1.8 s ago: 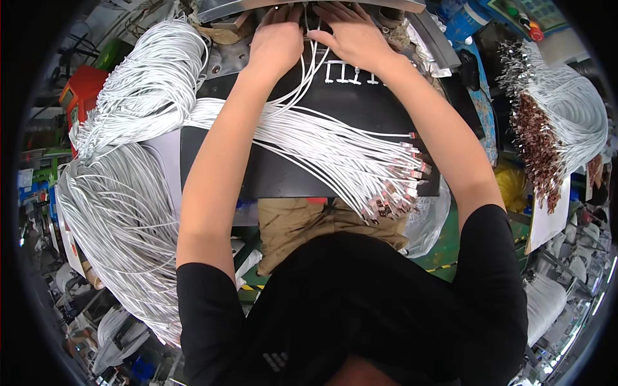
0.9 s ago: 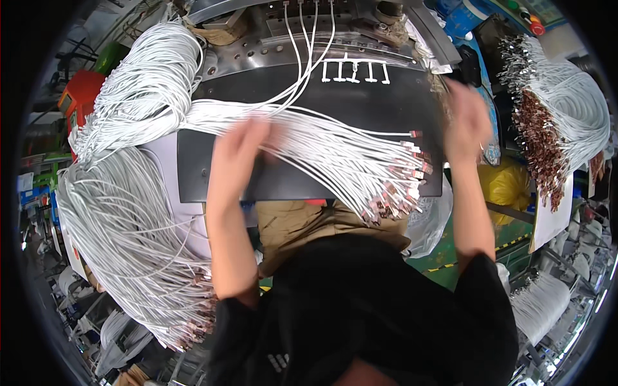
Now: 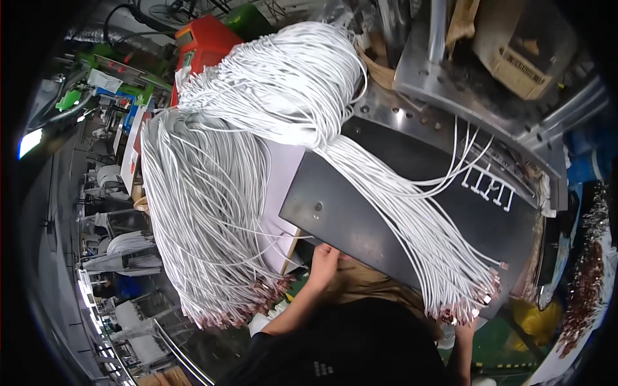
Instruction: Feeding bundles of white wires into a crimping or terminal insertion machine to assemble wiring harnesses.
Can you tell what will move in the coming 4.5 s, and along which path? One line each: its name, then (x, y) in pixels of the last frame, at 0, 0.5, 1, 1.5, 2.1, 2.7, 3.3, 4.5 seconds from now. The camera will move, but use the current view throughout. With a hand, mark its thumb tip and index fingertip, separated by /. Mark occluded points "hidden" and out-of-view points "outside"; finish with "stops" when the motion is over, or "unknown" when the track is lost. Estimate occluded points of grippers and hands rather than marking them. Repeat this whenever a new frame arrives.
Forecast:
bunch of white cables: hidden hidden hidden hidden (480, 245) (467, 170) (463, 198) (449, 188)
left hand: (339, 242)/(346, 251) (349, 251)/(352, 253) (466, 260)/(484, 225) (370, 149)/(364, 145) (480, 242)/(468, 226) (417, 160)/(415, 158) (450, 189)/(444, 179) (469, 173)/(470, 181)
right hand: (454, 309)/(458, 300) (465, 302)/(461, 298) (499, 218)/(494, 210) (453, 313)/(452, 317) (493, 266)/(521, 242) (498, 204)/(505, 187) (481, 217)/(490, 195) (487, 180)/(489, 167)

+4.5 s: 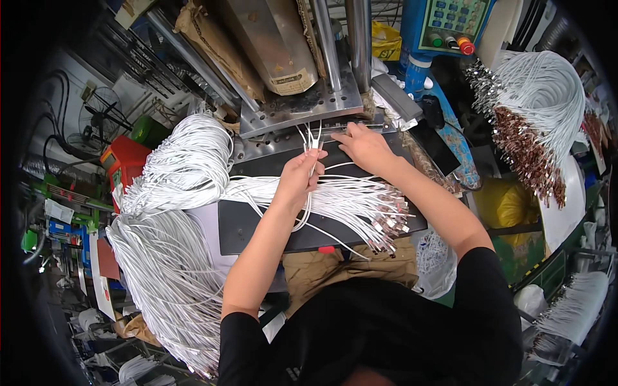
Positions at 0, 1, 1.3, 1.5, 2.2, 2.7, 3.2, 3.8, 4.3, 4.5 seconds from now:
metal connector fixture bar: (346, 127) (345, 127) (341, 135) (343, 136) (339, 134) (344, 134) (345, 142) (347, 146) (348, 149) (343, 154)
bunch of white cables: (311, 135) (311, 135) (311, 135) (311, 135) (311, 135) (311, 135) (311, 135) (311, 135) (311, 135) (291, 129)
bunch of white cables: (312, 169) (323, 168) (323, 171) (324, 175) (327, 175) (325, 173) (329, 174) (333, 175) (341, 178) (336, 184)
left hand: (315, 150)/(325, 155) (330, 149)/(335, 149) (334, 153)/(336, 157) (339, 160)/(338, 163) (339, 158)/(336, 164) (331, 151)/(333, 157) (335, 150)/(336, 159) (326, 157)/(324, 163) (326, 149)/(305, 149) (298, 130)/(280, 129)
right hand: (343, 147)/(340, 138) (360, 132)/(352, 119) (359, 147)/(357, 137) (352, 137)/(347, 138) (353, 143)/(349, 137) (349, 145)/(349, 139) (347, 155)/(347, 144) unknown

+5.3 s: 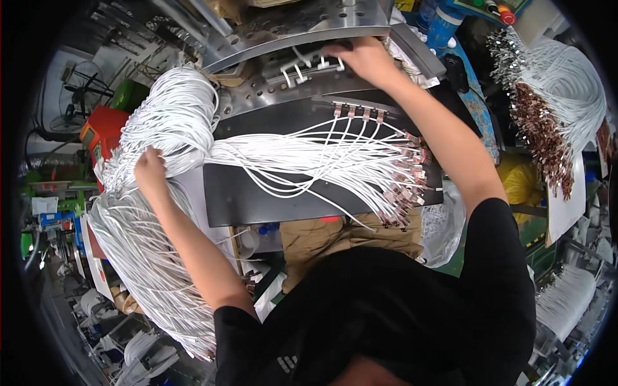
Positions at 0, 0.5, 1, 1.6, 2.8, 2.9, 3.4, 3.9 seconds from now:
white plastic molding runner: (312, 68) (270, 91) stops
metal connector fixture bar: (359, 106) (351, 97) hidden hidden hidden hidden hidden hidden
metal connector fixture bar: (307, 61) (353, 76) stops
bunch of white cables: (346, 139) (345, 126) (310, 51) (314, 89) stops
left hand: (149, 145)/(160, 156) (356, 151)/(355, 144) (328, 64)/(317, 71) (302, 54)/(296, 36) (267, 223)/(276, 227) (268, 225)/(277, 229) (281, 224)/(298, 228) (382, 166)/(369, 132)
right hand: (328, 51)/(334, 34) (388, 105)/(388, 96) (332, 11)/(331, 12) (312, 54)/(315, 37) (418, 211)/(416, 192) (418, 214)/(414, 193) (423, 215)/(420, 212) (298, 121)/(291, 103)

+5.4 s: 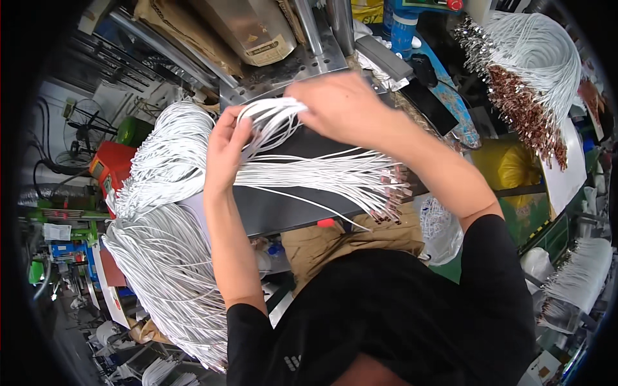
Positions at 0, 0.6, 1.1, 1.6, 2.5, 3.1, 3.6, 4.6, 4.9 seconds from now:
metal connector fixture bar: (325, 96) (325, 96) (325, 96) (325, 96) (328, 104) (327, 107) (330, 114) (337, 110) (337, 111)
bunch of white cables: (270, 113) (315, 122) (301, 126) (328, 155) (318, 142) (326, 144) stops
left hand: (256, 118)/(263, 121) (294, 135)/(294, 138) (294, 124)/(292, 125) (336, 157)/(344, 166) (327, 125)/(331, 127) (336, 128)/(337, 131) (335, 127)/(334, 133) (328, 123)/(334, 133) (330, 121)/(334, 131)
right hand: (307, 143)/(300, 109) (356, 114)/(349, 103) (326, 130)/(325, 122) (337, 114)/(334, 112) (344, 113)/(339, 98) (340, 115)/(336, 108) (340, 123)/(337, 113) (340, 126)/(342, 116) (341, 127)/(342, 117)

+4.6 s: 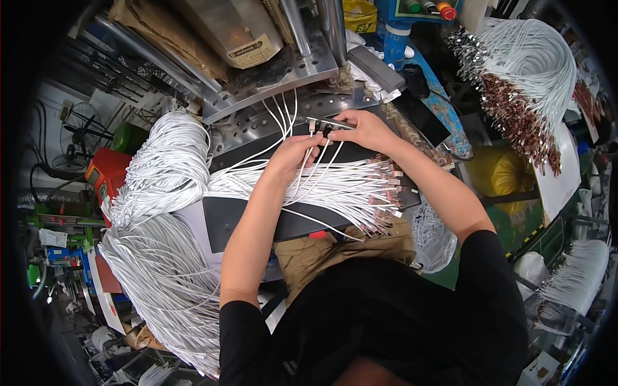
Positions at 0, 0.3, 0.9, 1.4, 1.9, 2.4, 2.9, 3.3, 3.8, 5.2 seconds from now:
white plastic molding runner: hidden hidden hidden hidden hidden (318, 117) (331, 127) stops
metal connector fixture bar: (329, 123) (329, 123) (329, 128) (330, 134) (330, 134) (330, 134) (293, 116) hidden hidden hidden
bunch of white cables: (285, 116) (285, 116) (285, 116) (281, 106) (136, 164) hidden hidden hidden hidden hidden
bunch of white cables: (317, 157) (317, 157) (321, 160) (327, 165) (327, 165) (327, 165) (298, 148) (287, 93) (281, 124) (281, 124)
left hand: (321, 135)/(327, 144) (323, 133)/(327, 143) (312, 140)/(309, 150) (290, 96)/(297, 107) (115, 159)/(137, 147) (302, 182)/(300, 175) (317, 168)/(310, 169) (303, 106)/(295, 112) (268, 98)/(262, 84) (274, 246)/(286, 252)
right hand: (333, 137)/(335, 128) (333, 139)/(335, 128) (337, 139)/(340, 134) (312, 54)/(313, 48) (304, 55)/(309, 53) (343, 111)/(344, 99) (323, 107)/(322, 98) (296, 46)/(296, 46) (280, 98)/(281, 77) (426, 219)/(423, 223)

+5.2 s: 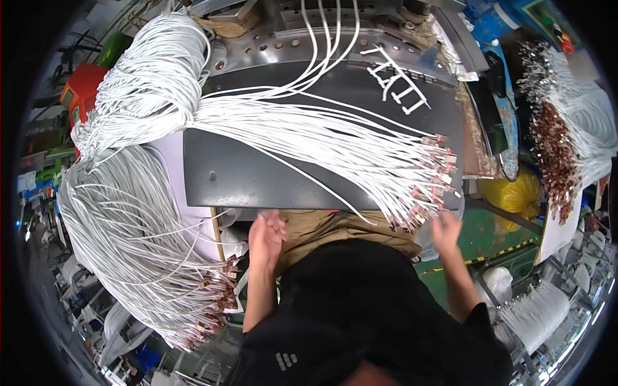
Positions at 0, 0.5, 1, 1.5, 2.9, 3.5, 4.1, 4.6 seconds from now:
bunch of white cables: hidden hidden hidden hidden hidden (322, 91) (349, 100) (369, 120)
left hand: (261, 208)/(275, 218) (260, 202)/(274, 206) (268, 198)/(283, 203) (378, 193)/(374, 141) (391, 136)/(383, 113) (260, 106)/(257, 101) (335, 106)/(326, 104) (347, 138)/(328, 156)
right hand: (438, 214)/(433, 217) (422, 211)/(426, 199) (419, 194)/(422, 184) (446, 143)/(436, 137) (408, 169)/(431, 119) (400, 101)/(396, 73) (367, 110)/(362, 98) (410, 110)/(412, 98)

